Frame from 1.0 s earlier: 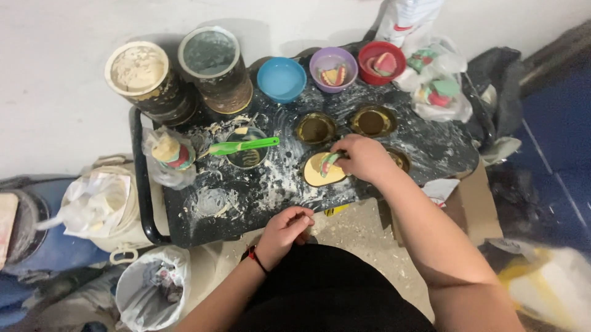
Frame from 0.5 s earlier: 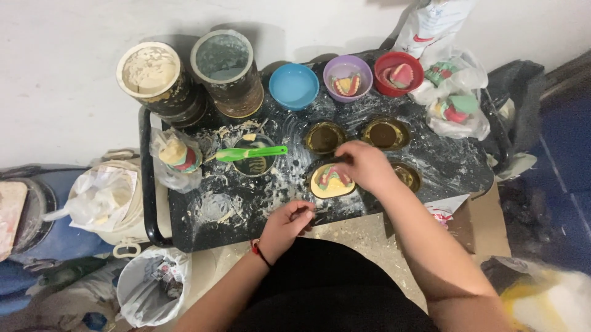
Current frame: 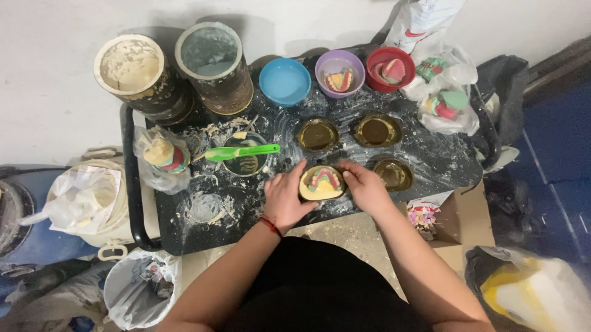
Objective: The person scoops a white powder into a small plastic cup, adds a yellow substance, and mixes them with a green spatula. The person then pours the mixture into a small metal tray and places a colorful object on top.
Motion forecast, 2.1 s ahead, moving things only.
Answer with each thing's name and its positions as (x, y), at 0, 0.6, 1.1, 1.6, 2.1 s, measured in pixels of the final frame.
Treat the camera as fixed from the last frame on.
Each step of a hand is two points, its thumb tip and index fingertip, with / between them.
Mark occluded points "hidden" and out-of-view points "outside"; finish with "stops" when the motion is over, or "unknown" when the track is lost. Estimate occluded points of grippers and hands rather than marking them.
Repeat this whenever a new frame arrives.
left hand: (315, 206)/(303, 161) (314, 216)/(306, 182) (313, 216)/(310, 185) stops
right hand: (341, 175)/(336, 167) (334, 187)/(329, 179) stops

